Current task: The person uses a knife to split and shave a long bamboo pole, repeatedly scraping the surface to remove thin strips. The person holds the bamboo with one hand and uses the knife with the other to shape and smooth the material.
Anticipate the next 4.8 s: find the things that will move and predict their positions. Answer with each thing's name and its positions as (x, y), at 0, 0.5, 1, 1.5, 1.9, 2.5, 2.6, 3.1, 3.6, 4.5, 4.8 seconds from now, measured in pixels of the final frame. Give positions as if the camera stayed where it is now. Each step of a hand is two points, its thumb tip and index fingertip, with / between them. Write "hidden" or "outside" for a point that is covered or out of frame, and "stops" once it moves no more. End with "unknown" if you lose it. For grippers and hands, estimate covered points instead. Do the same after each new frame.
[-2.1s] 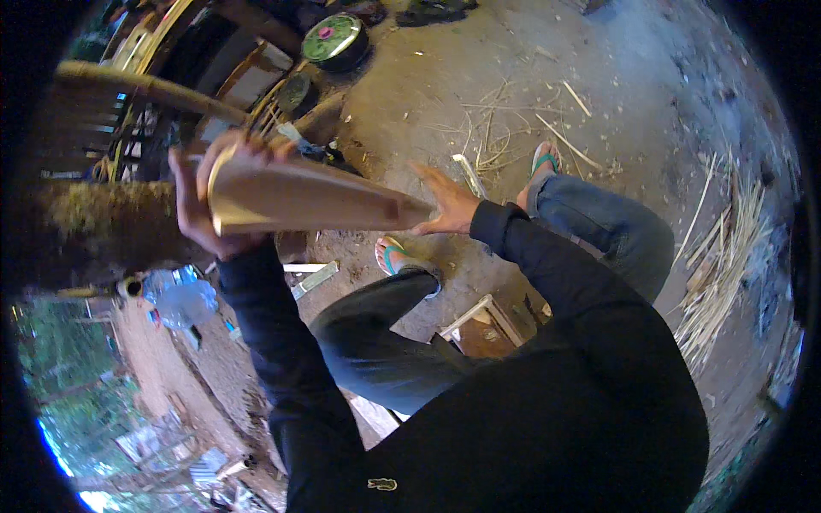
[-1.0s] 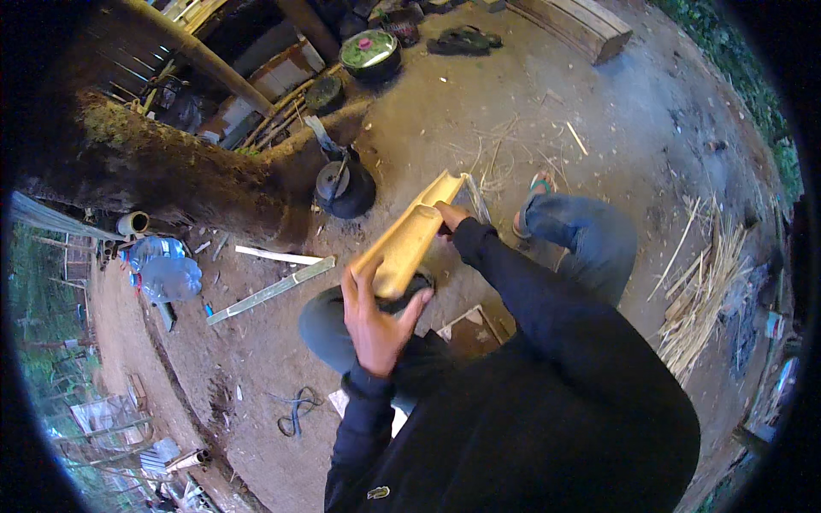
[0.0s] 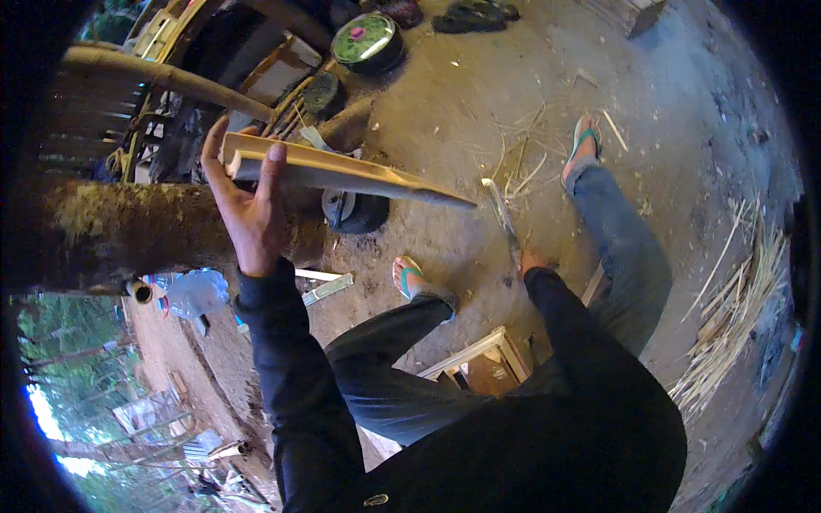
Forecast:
split bamboo half pole: (353, 176) (365, 220) (356, 253) (352, 263) (358, 255) (360, 230) (352, 226) (353, 226) (354, 229) (349, 233) (348, 239)
long machete knife: (504, 219) (502, 218) (379, 247) (428, 248) (416, 265) (458, 244) (481, 235) (394, 244) (445, 227) (397, 244) (414, 246)
left hand: (287, 149)/(236, 125) (303, 222)/(253, 186) (283, 265)/(256, 237) (272, 299)/(247, 270) (268, 295)/(245, 266) (245, 261)/(232, 236) (243, 247)/(229, 226) (231, 227)/(227, 227) (233, 242)/(225, 241) (246, 244)/(233, 227) (256, 249)/(239, 228)
right hand: (518, 267)/(525, 251) (508, 252)/(517, 247) (435, 309)/(444, 290) (458, 307)/(463, 293) (461, 308)/(467, 292) (487, 277)/(493, 272) (494, 277)/(501, 273) (438, 294)/(442, 284) (463, 281)/(468, 272) (444, 300)/(447, 288) (460, 305)/(464, 294)

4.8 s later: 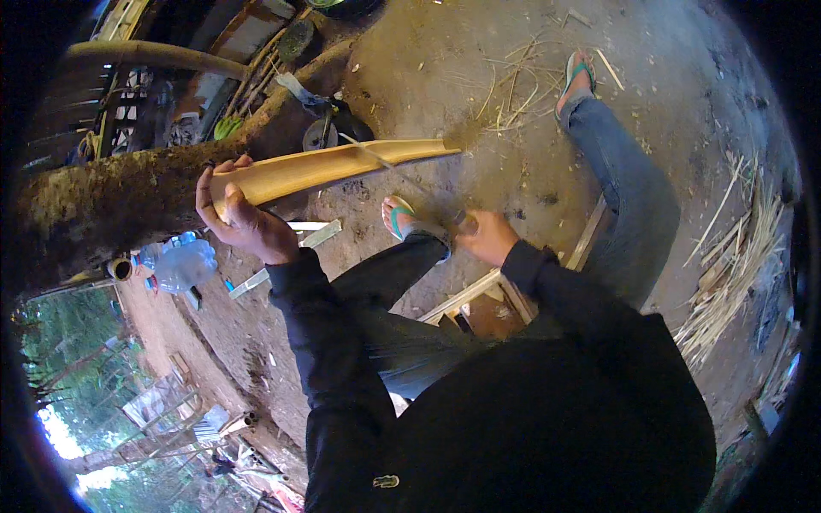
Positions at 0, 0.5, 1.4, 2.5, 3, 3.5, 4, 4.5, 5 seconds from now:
split bamboo half pole: (331, 164) (335, 171) (355, 159) (343, 189) (345, 185) (350, 182) (346, 180) (326, 194) (336, 187)
long machete knife: (404, 178) (419, 176) (479, 177) (380, 186) (407, 170) (388, 195) (468, 163) (402, 170) (398, 190)
left hand: (228, 184)/(209, 168) (227, 205)/(209, 187) (220, 208)/(205, 183) (251, 252)/(216, 220) (248, 248)/(213, 218) (246, 248)/(210, 217) (236, 244)/(207, 215) stops
right hand: (458, 239)/(462, 227) (462, 236)/(466, 228) (492, 214)/(500, 216) (441, 238)/(443, 229) (455, 229)/(458, 221) (466, 224)/(462, 215) (486, 200)/(493, 199) (446, 226)/(448, 216) (464, 217)/(469, 211)

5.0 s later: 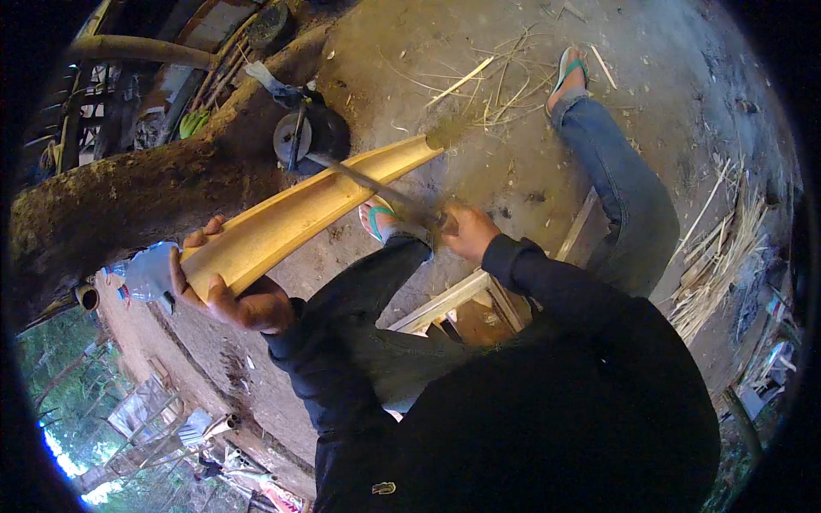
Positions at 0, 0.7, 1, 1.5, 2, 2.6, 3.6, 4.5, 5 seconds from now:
split bamboo half pole: (318, 205) (302, 206) (300, 212) (305, 203) (309, 190) (319, 179) (308, 189) (300, 193) (302, 201)
long machete knife: (378, 191) (378, 177) (401, 188) (414, 183) (438, 193) (455, 172) (435, 179) (367, 212) (393, 206)
left hand: (210, 284)/(174, 247) (206, 269)/(173, 237) (205, 262)/(172, 237) (192, 263)/(169, 237) (184, 254)/(164, 227) (182, 248)/(163, 216) (167, 239)/(170, 232) (181, 249)/(164, 225) (185, 251)/(164, 223)
right hand: (450, 221)/(455, 213) (438, 237)/(443, 221) (451, 249)/(453, 232) (458, 246)/(461, 229) (471, 240)/(472, 227) (480, 221)/(484, 215) (462, 222)/(468, 216) (439, 251)/(439, 238) (450, 257)/(454, 242)

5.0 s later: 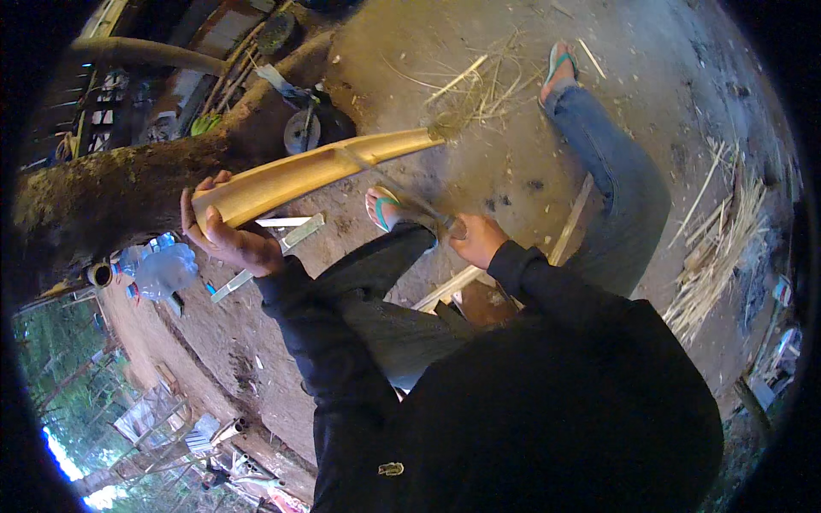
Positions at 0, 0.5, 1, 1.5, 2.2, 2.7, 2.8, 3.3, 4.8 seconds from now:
split bamboo half pole: (314, 171) (318, 165) (323, 162) (327, 156) (298, 172) (290, 178) (285, 182) (284, 179) (278, 170)
long machete knife: (398, 190) (416, 183) (434, 173) (462, 167) (459, 163) (454, 167) (444, 156) (425, 133) (421, 152)
left hand: (207, 208)/(187, 189) (207, 205)/(186, 186) (208, 205)/(187, 181) (207, 201)/(188, 173) (190, 199)/(181, 204) (226, 164)/(185, 170) (238, 160)/(186, 161) (250, 156)/(191, 147) (245, 149)/(192, 141)
right hand: (453, 236)/(456, 222) (464, 239)/(466, 225) (473, 227)/(475, 216) (485, 214)/(492, 210) (467, 206)/(475, 207) (479, 230)/(489, 228) (478, 230)/(487, 227) (451, 219)/(465, 215) (468, 209)/(475, 201)

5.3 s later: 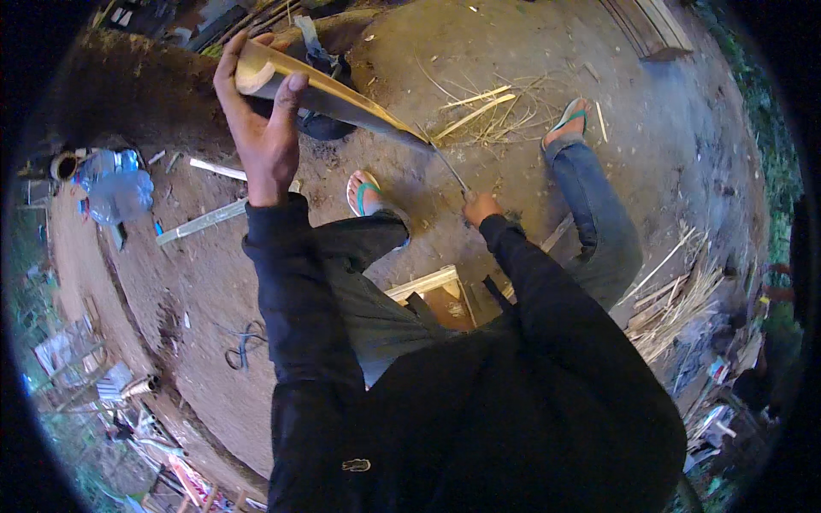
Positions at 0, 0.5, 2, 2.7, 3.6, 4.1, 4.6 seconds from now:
split bamboo half pole: (333, 99) (338, 97) (373, 130) hidden (367, 106) (353, 105) (363, 101)
long machete knife: (446, 164) (457, 179) (425, 185) (440, 189) (452, 186) (396, 151) (430, 160)
left hand: (303, 69)/(243, 39) (277, 71)/(230, 46) (319, 135)/(248, 68) unknown
right hand: (463, 206)/(473, 208) (469, 214)/(476, 214) (449, 259)/(454, 252) (453, 237)/(455, 230) (463, 222)/(468, 222) (427, 222)/(436, 214) (452, 221)/(457, 211)

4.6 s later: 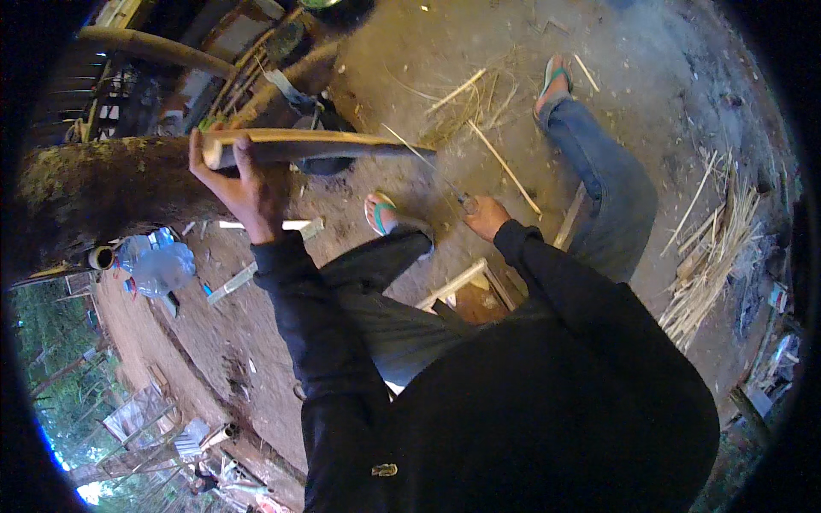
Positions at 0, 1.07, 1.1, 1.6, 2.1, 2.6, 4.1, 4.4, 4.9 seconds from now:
split bamboo half pole: (318, 144) (328, 139) (326, 139) (314, 145) (332, 157) (327, 160) (332, 138) (312, 131) (315, 128)
long machete knife: (427, 165) (429, 174) (434, 173) (423, 172) (456, 163) (447, 170) (445, 184) (419, 174) (443, 184)
left hand: (241, 132)/(202, 131) (234, 112)/(236, 104) (235, 111)/(236, 104) (229, 114)/(232, 103) (241, 107)/(241, 96) (240, 119)/(242, 108) (239, 93)/(238, 81) (221, 110)/(222, 95) (200, 132)/(208, 107)
right hand: (464, 216)/(467, 206) (456, 241)/(462, 228) (456, 241)/(463, 230) (463, 234)/(469, 230) (474, 241)/(480, 238) (474, 243)/(481, 238) (462, 233)/(469, 227) (463, 232)/(468, 224) (465, 220)/(471, 214)

